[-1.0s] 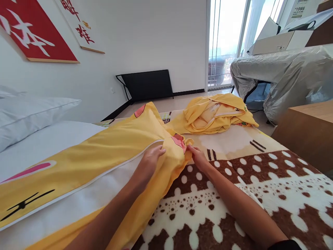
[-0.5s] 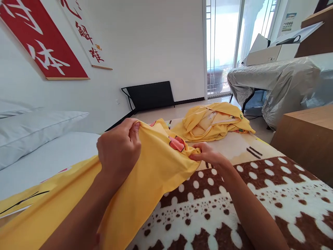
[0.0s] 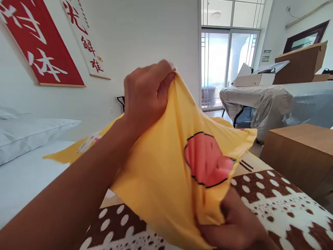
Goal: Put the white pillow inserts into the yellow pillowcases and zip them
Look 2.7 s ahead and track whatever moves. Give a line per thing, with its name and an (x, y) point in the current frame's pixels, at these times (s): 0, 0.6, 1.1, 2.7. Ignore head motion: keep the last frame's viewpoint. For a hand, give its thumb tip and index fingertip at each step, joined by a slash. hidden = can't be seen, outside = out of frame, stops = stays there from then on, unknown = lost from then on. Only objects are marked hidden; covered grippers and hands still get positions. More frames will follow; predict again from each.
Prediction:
pillow in yellow rabbit-print pillowcase: (161, 160) (167, 172) (160, 175) (156, 185)
left hand: (169, 73)/(168, 76) (131, 232)/(143, 235) (147, 221)/(155, 219) (121, 191)/(115, 197)
right hand: (199, 231)/(201, 223) outside (205, 180)/(204, 182) (189, 167)/(191, 171)

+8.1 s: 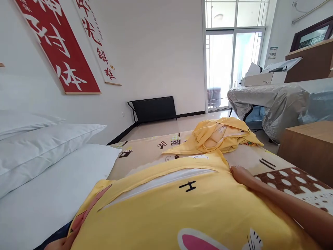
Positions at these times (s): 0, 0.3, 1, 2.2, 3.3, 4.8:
pillow in yellow rabbit-print pillowcase: (174, 205) (176, 205) (168, 186) (177, 190) stops
right hand: (234, 172)/(233, 178) (222, 160)/(223, 160) (216, 162)/(210, 162) (216, 155)/(214, 153) (218, 155)/(213, 152) (221, 156)/(215, 150)

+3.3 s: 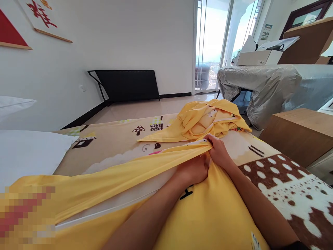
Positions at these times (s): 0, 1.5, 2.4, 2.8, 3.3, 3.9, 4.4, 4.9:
left hand: (211, 160)/(209, 157) (207, 156)/(210, 154) (208, 156)/(213, 153) (208, 156)/(211, 156) (208, 156)/(211, 149) (207, 156)/(209, 147) (208, 157)/(211, 157) (202, 149)/(203, 144)

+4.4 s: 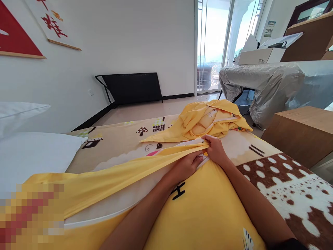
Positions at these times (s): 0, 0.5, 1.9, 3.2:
left hand: (204, 156)/(209, 156) (200, 149)/(201, 144) (199, 146)/(200, 143) (199, 149)/(196, 142)
right hand: (207, 149)/(199, 144) (203, 149)/(196, 146) (199, 147)/(195, 145) (208, 151)/(198, 144)

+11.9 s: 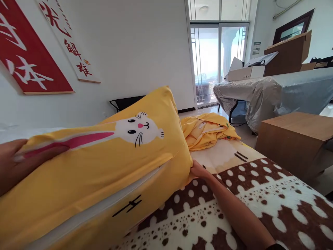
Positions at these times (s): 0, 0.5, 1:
pillow in yellow rabbit-print pillowcase: (99, 174) (100, 180) (101, 190)
right hand: (189, 169)/(185, 170) (193, 157)/(190, 155) (164, 192)/(163, 185)

